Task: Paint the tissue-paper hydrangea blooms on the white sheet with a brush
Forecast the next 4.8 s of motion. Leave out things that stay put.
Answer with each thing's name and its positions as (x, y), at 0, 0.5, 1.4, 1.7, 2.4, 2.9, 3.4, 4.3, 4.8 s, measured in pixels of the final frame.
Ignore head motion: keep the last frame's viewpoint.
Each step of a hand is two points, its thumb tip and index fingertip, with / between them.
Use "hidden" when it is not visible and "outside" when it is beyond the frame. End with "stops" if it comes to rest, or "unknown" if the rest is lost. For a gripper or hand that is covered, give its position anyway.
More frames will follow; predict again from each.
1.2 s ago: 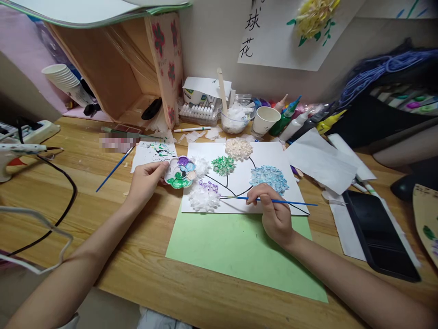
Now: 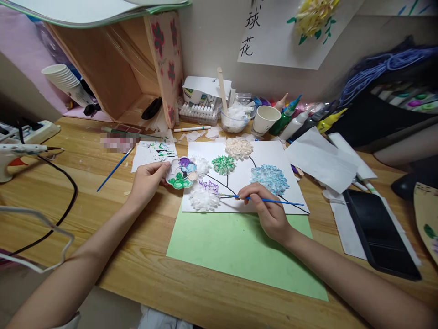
flower-shaped paint palette: (181, 174) (183, 174) (192, 180) (177, 169) stops
blue paintbrush: (261, 200) (265, 200) (257, 198) (272, 204) (274, 203) (268, 200) (268, 201) (262, 201) (261, 201)
left hand: (171, 164)/(166, 178) (173, 165)/(169, 178) (180, 170)/(181, 182) (166, 161)/(163, 173) (167, 161)/(165, 171) (168, 162)/(163, 174) stops
right hand: (253, 195)/(241, 200) (258, 197)/(248, 198) (261, 204)/(247, 200) (272, 200)/(262, 208) (270, 197)/(260, 205) (266, 197)/(255, 204) (264, 197)/(253, 203) (256, 199)/(245, 201) (255, 199)/(246, 202)

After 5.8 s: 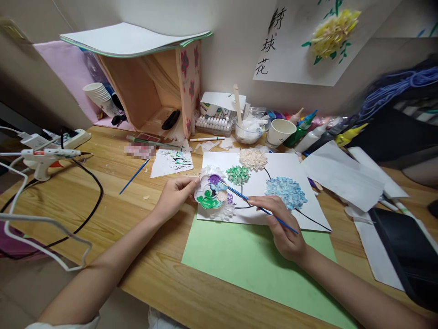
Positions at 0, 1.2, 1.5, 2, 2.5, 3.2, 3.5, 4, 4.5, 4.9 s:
flower-shaped paint palette: (211, 191) (197, 179) (198, 179) (208, 189) (205, 187) (196, 178) stops
blue paintbrush: (259, 207) (277, 213) (281, 214) (257, 205) (269, 210) (279, 217) (280, 217) (279, 217) (280, 217) (284, 217)
left hand: (203, 180)/(203, 189) (187, 171)/(184, 183) (187, 171)/(185, 183) (199, 178)/(199, 190) (196, 176)/(195, 188) (187, 170)/(184, 182) stops
right hand: (267, 217)/(250, 204) (278, 212)/(266, 215) (280, 211)/(267, 215) (265, 217)/(250, 204) (277, 217)/(262, 211) (277, 215)/(269, 220) (280, 217)/(269, 220) (281, 216)/(271, 220) (283, 215)/(273, 221) (285, 216)/(275, 222)

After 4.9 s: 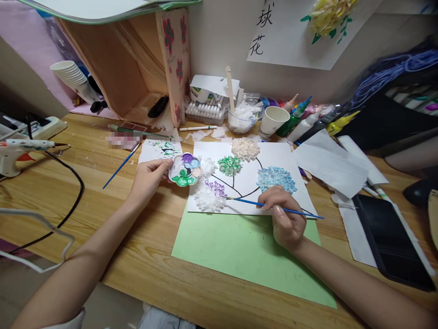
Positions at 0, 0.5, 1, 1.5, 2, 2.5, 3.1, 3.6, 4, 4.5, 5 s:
flower-shaped paint palette: (185, 170) (184, 170) (185, 170) (196, 180) (196, 182) (188, 173) (188, 172) (189, 173) (199, 186) (193, 179) (184, 170)
blue paintbrush: (274, 207) (268, 204) (268, 205) (250, 195) (258, 197) (270, 207) (268, 210) (270, 201) (249, 201) (269, 197) (268, 199)
left hand: (174, 162)/(173, 173) (173, 162)/(172, 174) (174, 162)/(172, 175) (186, 168)/(185, 180) (187, 170)/(186, 182) (177, 164)/(176, 176) (177, 163)/(174, 178) (178, 165)/(177, 177) (191, 173)/(188, 187) (184, 168)/(182, 180) (172, 161)/(168, 175)
right hand: (275, 206)/(265, 212) (267, 202)/(256, 207) (265, 203)/(255, 208) (258, 206)/(243, 195) (268, 205)/(252, 199) (269, 205)/(255, 209) (266, 208)/(252, 211) (270, 204)/(257, 202) (256, 210)/(241, 199) (271, 201)/(257, 195) (268, 199)/(254, 200)

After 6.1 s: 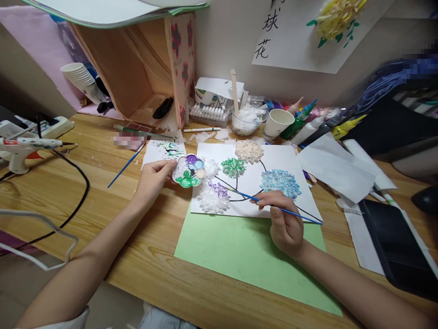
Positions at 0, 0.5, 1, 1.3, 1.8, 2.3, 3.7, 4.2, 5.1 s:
flower-shaped paint palette: (188, 171) (188, 169) (189, 170) (188, 170) (188, 170) (200, 178) (185, 167) stops
blue paintbrush: (275, 206) (279, 193) (284, 206) (280, 205) (285, 207) (267, 204) (278, 209) (274, 208) (280, 212)
left hand: (179, 162)/(174, 176) (179, 162)/(175, 169) (181, 163)/(175, 173) (182, 164)/(177, 166) (179, 163)/(177, 165) (189, 168)/(190, 177) (175, 161)/(173, 165) stops
right hand: (272, 208)/(259, 205) (269, 185)/(285, 192) (272, 200)/(274, 197) (266, 201)/(268, 196) (274, 200)/(272, 198) (266, 210)/(256, 200) (270, 205)/(259, 204) (267, 205)/(256, 204) (270, 208)/(260, 208)

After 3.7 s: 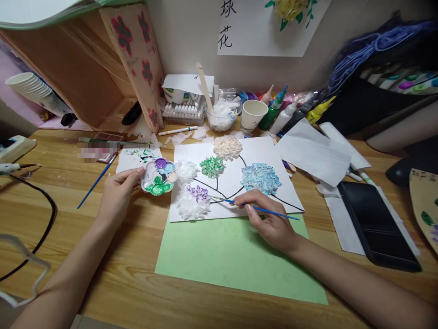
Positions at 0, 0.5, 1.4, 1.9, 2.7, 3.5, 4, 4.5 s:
flower-shaped paint palette: (159, 176) (158, 176) (158, 176) (159, 177) (175, 184) (179, 186) (166, 173) (166, 174)
blue paintbrush: (255, 208) (251, 208) (256, 211) (255, 210) (254, 212) (268, 216) (262, 211) (262, 210)
left hand: (146, 172)/(145, 176) (146, 173)/(144, 177) (147, 173)/(144, 175) (148, 173)/(146, 174) (158, 177)/(161, 184) (163, 181)/(166, 186) (154, 171)/(154, 172) (153, 172)/(153, 172)
right hand: (246, 206)/(237, 206) (244, 206)/(234, 206) (247, 209)/(237, 210) (247, 208)/(237, 209) (254, 219)/(237, 206) (257, 214)/(243, 207) (251, 207)/(241, 212) (250, 205)/(241, 210)

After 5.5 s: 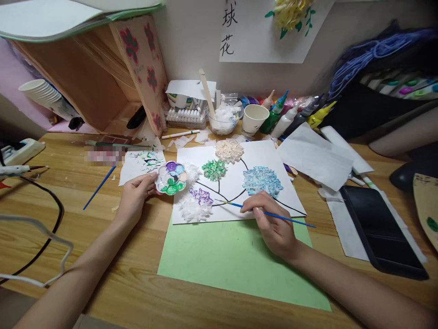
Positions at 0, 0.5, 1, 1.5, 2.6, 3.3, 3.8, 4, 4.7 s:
flower-shaped paint palette: (171, 178) (179, 191) (169, 184) (162, 175) (163, 177) (164, 178) (168, 183) (173, 189) (164, 182)
blue paintbrush: (267, 214) (220, 184) (236, 204) (243, 212) (243, 214) (241, 213) (235, 210) (221, 206) (234, 207)
left hand: (159, 174)/(160, 178) (167, 183)/(173, 187) (158, 178)/(161, 185) (150, 173)/(152, 180) (152, 173)/(154, 181) (153, 174)/(154, 183) (157, 177)/(160, 183) (162, 181)/(163, 191) (151, 174)/(155, 179)
right hand: (254, 208)/(243, 213) (210, 185)/(199, 186) (228, 201)/(218, 200) (228, 208)/(219, 214) (229, 210)/(219, 216) (224, 207)/(214, 212) (233, 209)/(213, 200) (223, 209)/(206, 200) (232, 204)/(216, 203)

